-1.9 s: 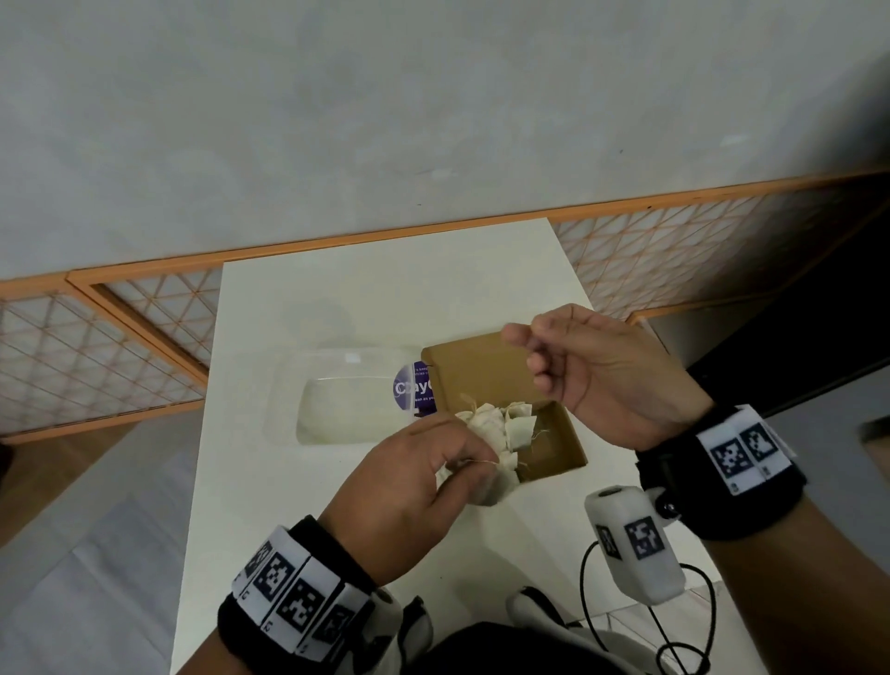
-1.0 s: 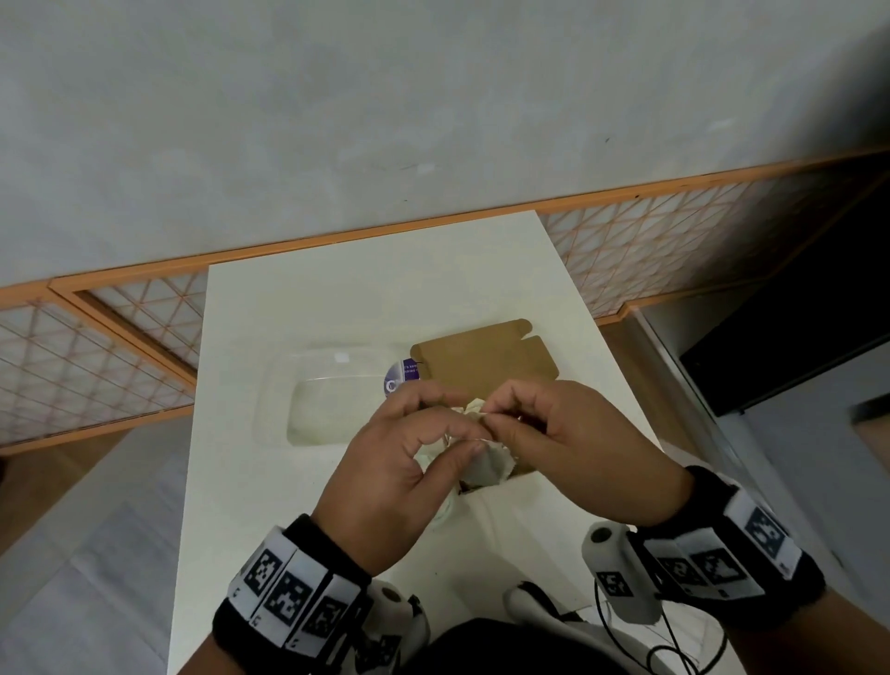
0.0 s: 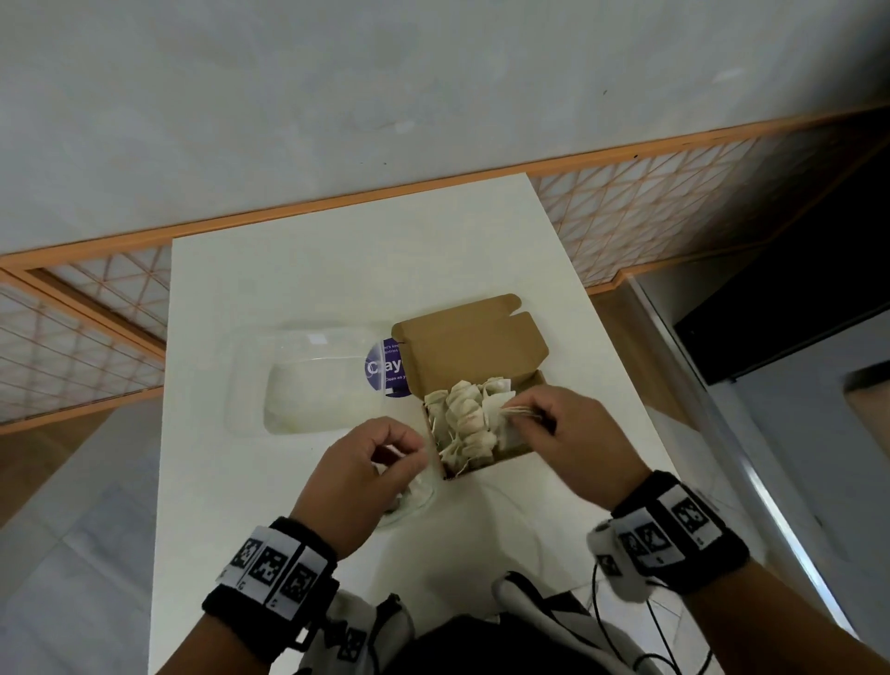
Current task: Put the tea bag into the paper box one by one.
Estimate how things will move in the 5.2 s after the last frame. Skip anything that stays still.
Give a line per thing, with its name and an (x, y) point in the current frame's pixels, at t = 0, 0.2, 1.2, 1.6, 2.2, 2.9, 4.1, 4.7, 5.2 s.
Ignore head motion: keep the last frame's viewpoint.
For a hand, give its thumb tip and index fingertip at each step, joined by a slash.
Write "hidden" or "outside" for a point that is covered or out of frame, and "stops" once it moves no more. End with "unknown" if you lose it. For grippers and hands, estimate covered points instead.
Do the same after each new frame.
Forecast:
white tea bag: (510, 429) (529, 420) (497, 423) stops
white tea bag: hidden hidden hidden hidden (379, 472) (366, 463) (307, 482) (310, 484) (307, 507)
left hand: (423, 455)/(421, 454) (391, 472)/(388, 475) (367, 505)/(366, 482) (357, 497)/(371, 459) (374, 500)/(373, 465) (369, 481)/(372, 421) (295, 465)/(297, 478) (301, 471)/(307, 480) (297, 490)/(301, 497)
right hand: (515, 416)/(505, 419) (527, 408)/(528, 413) (437, 453)/(433, 456) (380, 483)/(375, 466) (392, 466)/(402, 479) (393, 455)/(395, 458) (374, 478)/(367, 466) (385, 458)/(385, 459) (388, 465)/(394, 467)

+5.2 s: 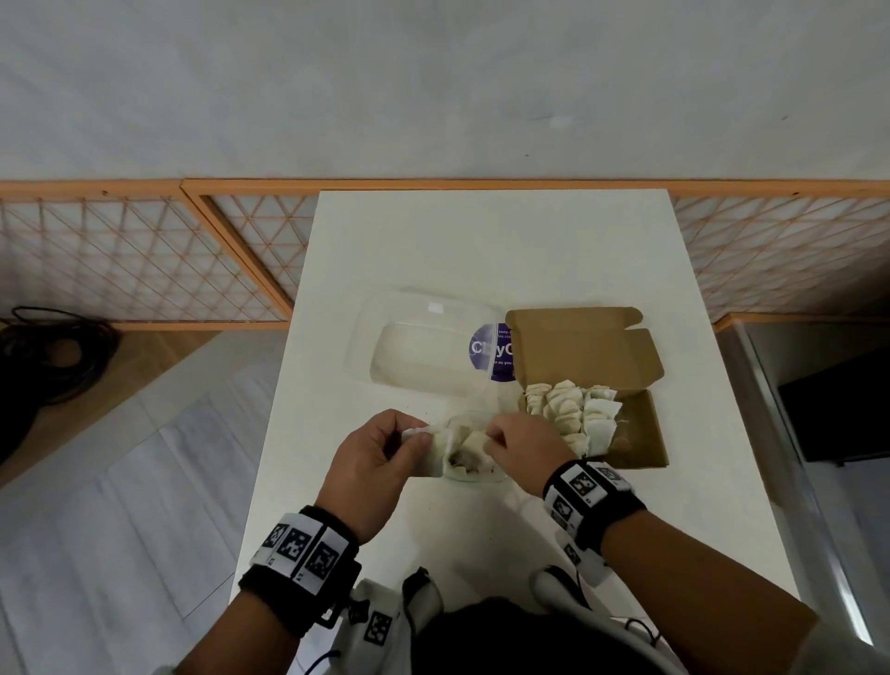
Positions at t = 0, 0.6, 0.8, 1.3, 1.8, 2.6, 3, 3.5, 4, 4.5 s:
white tea bag: (428, 452) (470, 462) (480, 462) (494, 449) (545, 421) (605, 451) (579, 423) (589, 435) (591, 411) (570, 424)
white tea bag: hidden hidden (501, 441) (500, 407) (537, 367) (578, 381) (565, 368) (573, 393) hidden hidden
left hand: (420, 435)/(426, 442) (485, 464)/(480, 463) (495, 464)/(497, 462) (477, 435)/(482, 433) (516, 403)/(519, 395) (560, 418)/(555, 408) (554, 405)/(543, 402) (555, 417)/(547, 415) (579, 429)/(576, 427) (555, 428)/(555, 415)
right hand: (487, 440)/(491, 443) (507, 437)/(494, 437) (509, 433)/(497, 431) (537, 401)/(522, 393) (586, 373)/(556, 354) (598, 358)/(571, 353) (570, 413)/(551, 398) (598, 381)/(566, 375) (595, 386)/(593, 409) (559, 441)/(551, 436)

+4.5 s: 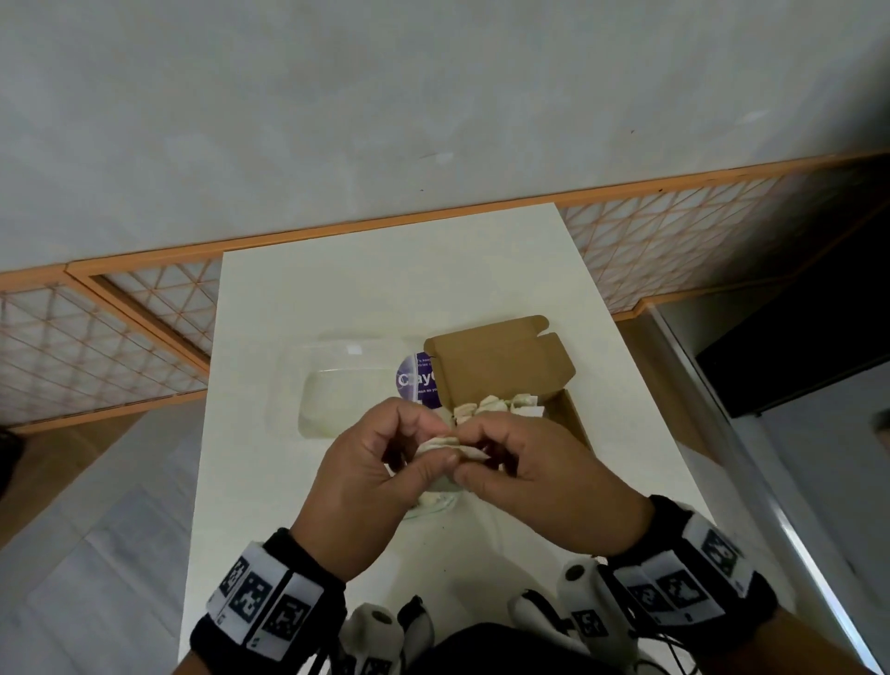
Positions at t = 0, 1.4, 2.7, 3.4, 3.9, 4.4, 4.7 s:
white tea bag: (448, 452) (534, 443) hidden (512, 450) stops
white tea bag: hidden hidden (435, 444) (391, 478) (388, 451) (369, 457) (356, 483)
left hand: (450, 455)/(443, 444) (429, 473)/(421, 467) (392, 440)/(403, 424) (350, 459)/(351, 461) (318, 413)/(333, 416) (349, 447)/(353, 454) (346, 466)/(351, 476)
right hand: (455, 467)/(446, 464) (529, 440)/(539, 431) (431, 440)/(441, 438) (403, 473)/(385, 454) (400, 445)/(399, 442) (403, 463)/(398, 467) (398, 496)/(399, 471)

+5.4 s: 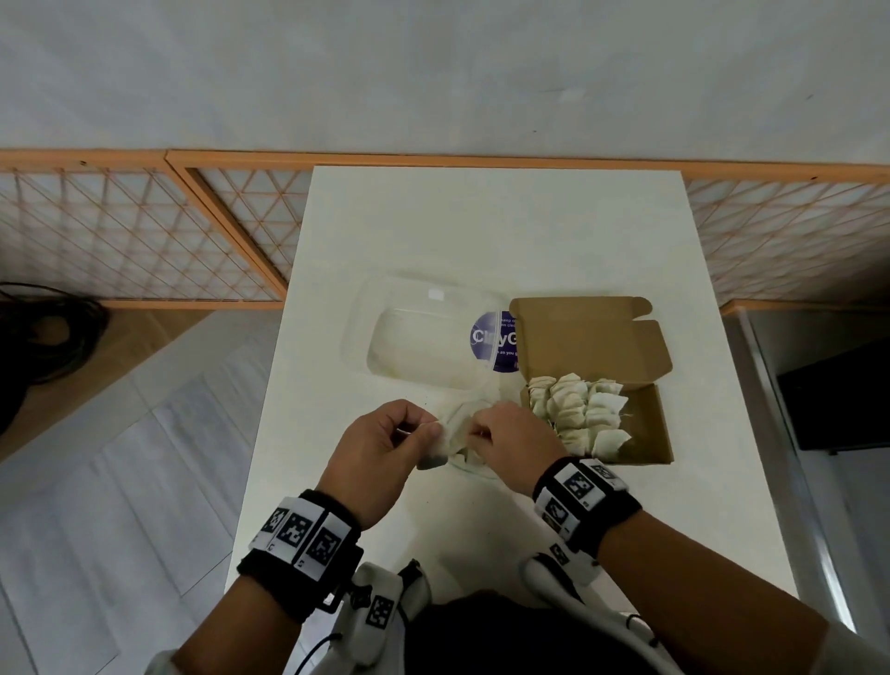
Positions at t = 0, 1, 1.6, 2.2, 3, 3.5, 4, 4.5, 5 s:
white tea bag: (435, 445) (512, 432) (497, 399) (549, 428) (519, 407) (501, 440) (549, 472) (545, 446) (543, 455)
white tea bag: hidden (537, 405) (541, 412) (535, 394) (526, 363) (571, 377) (578, 398) (580, 420) (584, 367)
left hand: (433, 428)/(434, 440) (501, 421)/(504, 423) (481, 375)/(492, 381) (548, 408)/(563, 410) (506, 383)/(504, 381) (491, 409)/(499, 414) (557, 473)/(553, 470) (526, 425)/(533, 431) (529, 445)/(532, 446)
right hand: (468, 432)/(470, 439) (548, 373)/(534, 370) (546, 396)/(542, 397) (570, 370)/(561, 382) (570, 360)/(549, 319) (586, 370)/(567, 317) (590, 392)/(582, 395) (591, 406)/(583, 414) (601, 359)/(597, 360)

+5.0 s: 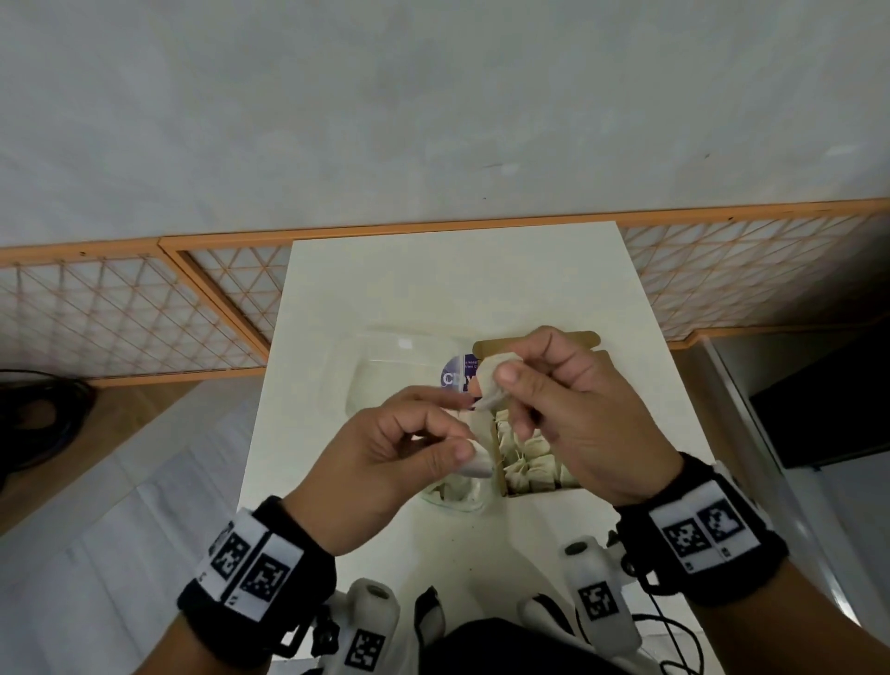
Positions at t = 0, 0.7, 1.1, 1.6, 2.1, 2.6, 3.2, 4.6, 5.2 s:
white tea bag: (474, 459) (429, 428) (376, 484) (383, 488) (392, 486) (434, 487) (453, 466) (413, 467) (424, 472)
white tea bag: hidden hidden hidden hidden hidden (468, 458) (474, 422) hidden hidden
left hand: (461, 451)/(466, 453) (422, 412)/(424, 392) (371, 461)/(373, 458) (379, 468)/(382, 463) (388, 464)/(392, 463) (435, 469)/(437, 467) (450, 449)/(453, 443) (417, 463)/(420, 463) (419, 469)/(419, 473)
right hand: (507, 372)/(504, 374) (454, 408)/(448, 414) (439, 477)/(451, 489) (419, 498)/(438, 474) (442, 476)/(447, 481) (477, 440)/(464, 419) (505, 399)/(485, 387) (451, 473)/(444, 470) (456, 481)/(463, 485)

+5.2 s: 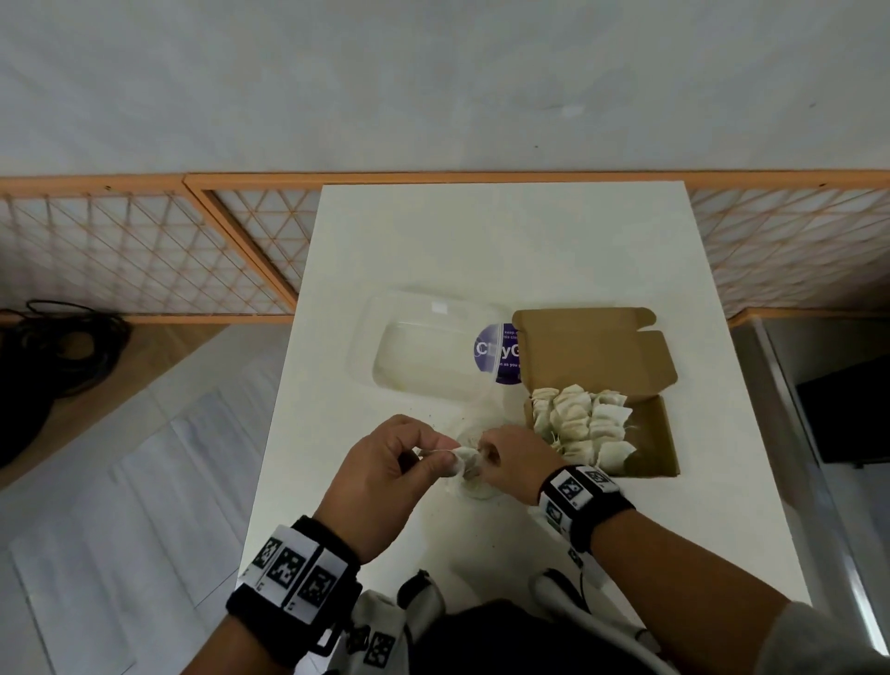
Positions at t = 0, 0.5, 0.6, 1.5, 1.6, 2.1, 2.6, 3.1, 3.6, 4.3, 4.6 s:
white tea bag: (460, 461) (504, 472) (534, 473) (606, 442) (613, 442) (633, 410) (586, 388) (593, 395) (589, 379) (680, 418) (664, 436)
white tea bag: hidden (538, 412) (553, 406) (631, 433) (638, 433) (656, 388) (614, 369) (621, 374) (653, 375) (722, 373) (709, 383)
left hand: (455, 456)/(455, 462) (503, 468)/(509, 477) (527, 468)/(533, 472) (605, 421)/(623, 422) (613, 421)/(634, 419) (629, 382)/(642, 365) (581, 362)/(588, 358) (598, 371)/(589, 358) (592, 352)/(596, 341) (678, 386)/(700, 381) (672, 407)/(701, 405)
right hand: (486, 459)/(493, 463) (560, 409)/(558, 411) (577, 406)/(575, 408) (632, 433)/(628, 429) (640, 431)/(633, 424) (652, 414)/(629, 414) (679, 392)/(643, 407) (641, 391)/(631, 401) (680, 390)/(681, 393) (715, 412)/(726, 413) (712, 395)/(704, 372)

